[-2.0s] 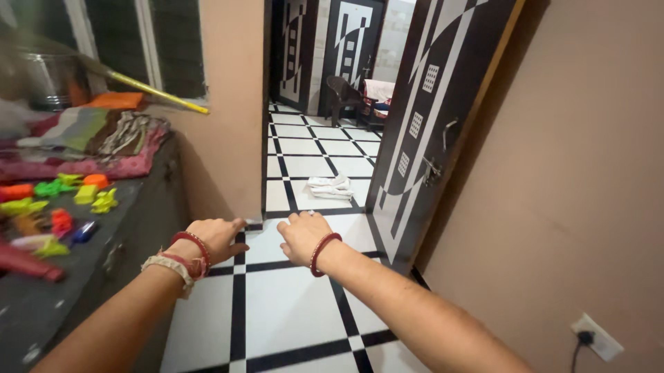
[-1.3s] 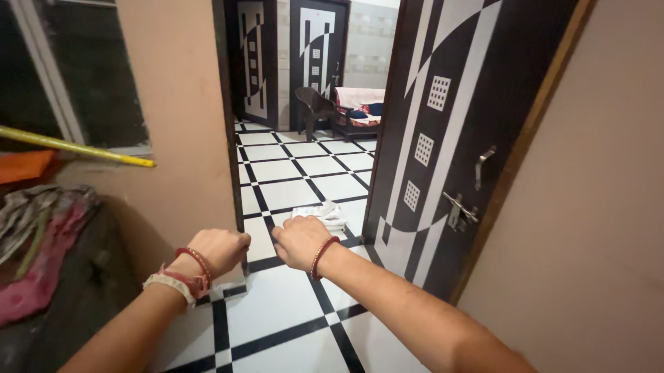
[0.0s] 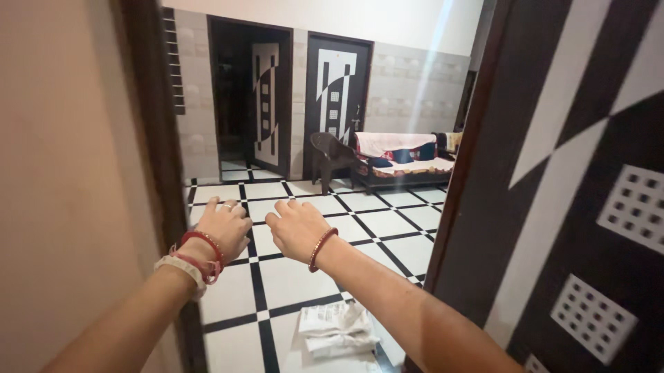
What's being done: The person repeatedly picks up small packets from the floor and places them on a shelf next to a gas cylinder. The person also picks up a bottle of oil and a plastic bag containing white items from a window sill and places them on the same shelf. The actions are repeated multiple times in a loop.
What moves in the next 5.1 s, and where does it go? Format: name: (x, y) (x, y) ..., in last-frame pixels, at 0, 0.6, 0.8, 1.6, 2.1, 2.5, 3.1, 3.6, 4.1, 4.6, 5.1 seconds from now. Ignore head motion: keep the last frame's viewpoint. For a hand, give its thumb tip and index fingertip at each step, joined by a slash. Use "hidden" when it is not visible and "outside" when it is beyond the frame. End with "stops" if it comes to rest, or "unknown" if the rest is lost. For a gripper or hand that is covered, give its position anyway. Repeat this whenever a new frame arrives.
left hand: (245, 242)/(243, 228) (266, 188)/(265, 184) (263, 178)/(261, 175) (227, 163)/(224, 160) (201, 159)/(200, 158) (180, 150)/(178, 148) (154, 143)/(151, 142) (151, 146)/(151, 144) (164, 143)/(163, 143) (175, 157)/(173, 156) (182, 196)/(179, 196)
right hand: (275, 232)/(276, 225) (294, 177)/(295, 174) (292, 167)/(294, 165) (241, 145)/(242, 144) (215, 146)/(217, 145) (192, 138)/(193, 137) (166, 135)/(167, 135) (163, 141)/(164, 141) (175, 142)/(175, 143) (184, 159)/(183, 157) (190, 201)/(190, 200)

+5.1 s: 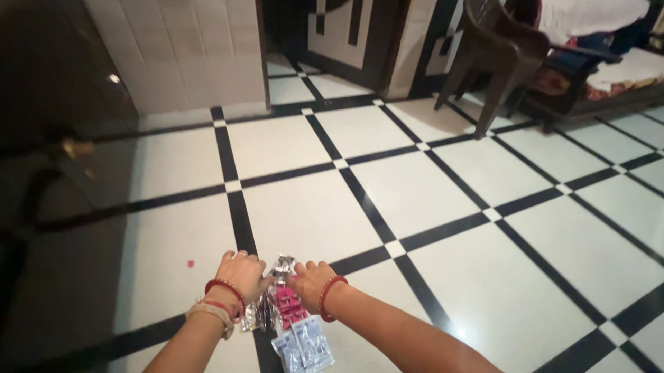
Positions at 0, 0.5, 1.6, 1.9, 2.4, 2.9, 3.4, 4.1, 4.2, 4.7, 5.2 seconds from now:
white and blue printed packet: (310, 344) (310, 344) (310, 344) (305, 348) (306, 349) (304, 355) (300, 314) (342, 160) (364, 136) (457, 48) outside
left hand: (271, 280)/(257, 275) (292, 298)/(281, 295) (292, 347)/(292, 330) (290, 354)/(291, 337) (290, 351)/(293, 338) (300, 336)/(301, 321) (294, 265)/(305, 286) (328, 152)/(329, 154) (348, 129)/(347, 131) outside/(426, 8) outside/(600, 23)
right hand: (305, 298)/(295, 282) (317, 309)/(303, 298) (302, 353)/(302, 331) (296, 355)/(304, 326) (299, 352)/(305, 325) (311, 335)/(313, 324) (297, 298)/(303, 282) (337, 139)/(370, 96) (368, 100)/(398, 67) (482, 71)/(473, 88) outside

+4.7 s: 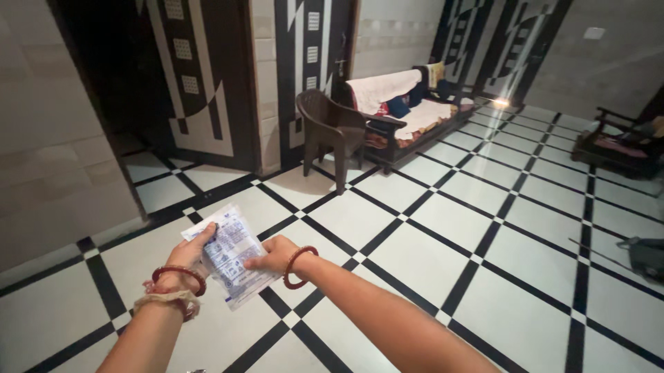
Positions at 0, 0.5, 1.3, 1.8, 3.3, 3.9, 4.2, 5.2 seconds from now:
white and blue printed packet: (232, 256) (301, 269) (578, 317) outside hidden hidden hidden hidden
left hand: (212, 223)/(218, 224) (278, 246)/(276, 251) (581, 276)/(550, 290) outside unknown
right hand: (246, 267)/(252, 264) (322, 263)/(330, 264) (615, 314)/(611, 315) outside unknown

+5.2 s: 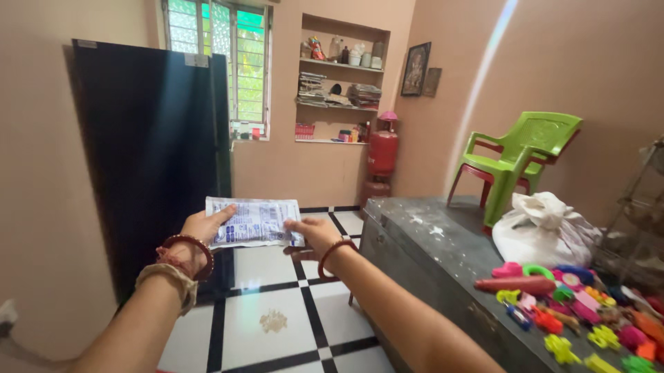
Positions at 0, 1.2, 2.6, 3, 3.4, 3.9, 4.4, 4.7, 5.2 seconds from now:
white and blue printed packet: (253, 223) (298, 155) (313, 135) (316, 132) (323, 134) (332, 123) (337, 130) (342, 130) (343, 137)
left hand: (232, 207)/(236, 209) (290, 156)/(291, 153) (309, 128)/(309, 131) (312, 125)/(313, 128) (318, 129)/(318, 129) (326, 124)/(327, 125) (331, 131)/(334, 130) (336, 132)/(336, 132) (338, 137)/(337, 138)
right hand: (289, 224)/(288, 228) (314, 151)/(313, 156) (323, 133)/(323, 136) (325, 130)/(326, 133) (332, 129)/(333, 132) (341, 121)/(341, 122) (343, 132)/(345, 133) (349, 132)/(350, 133) (350, 138)/(351, 139)

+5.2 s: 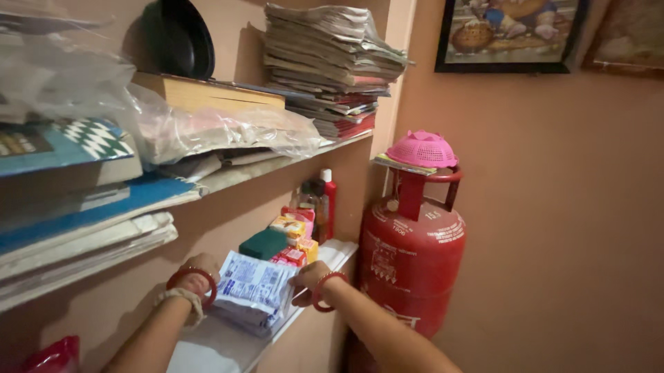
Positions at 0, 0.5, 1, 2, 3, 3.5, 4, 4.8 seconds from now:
white and blue printed packet: (254, 287) (255, 297) (257, 313) (259, 310) hidden hidden hidden hidden
left hand: (215, 279)/(212, 279) (222, 290)/(222, 287) (247, 306)/(246, 295) (264, 281)/(259, 282) outside/(540, 372) outside unknown
right hand: (290, 281)/(293, 286) (284, 299)/(287, 302) (277, 308)/(285, 289) (268, 306)/(283, 292) outside unknown

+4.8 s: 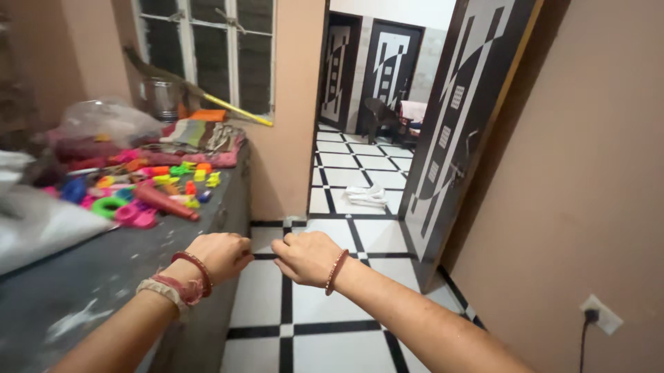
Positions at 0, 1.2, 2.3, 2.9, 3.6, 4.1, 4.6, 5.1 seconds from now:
left hand: (249, 259)/(241, 258) (336, 142)/(331, 142) (354, 112)/(352, 112) (356, 105)/(353, 105) (332, 100)/(330, 99) (313, 98)/(310, 98) (291, 97)/(289, 97) (267, 94)/(264, 94)
right hand: (277, 262)/(285, 252) (350, 142)/(354, 141) (365, 113)/(365, 111) (367, 104)/(366, 102) (340, 93)/(339, 92) (317, 92)/(316, 90) (295, 87)/(294, 88) (270, 86)/(268, 86)

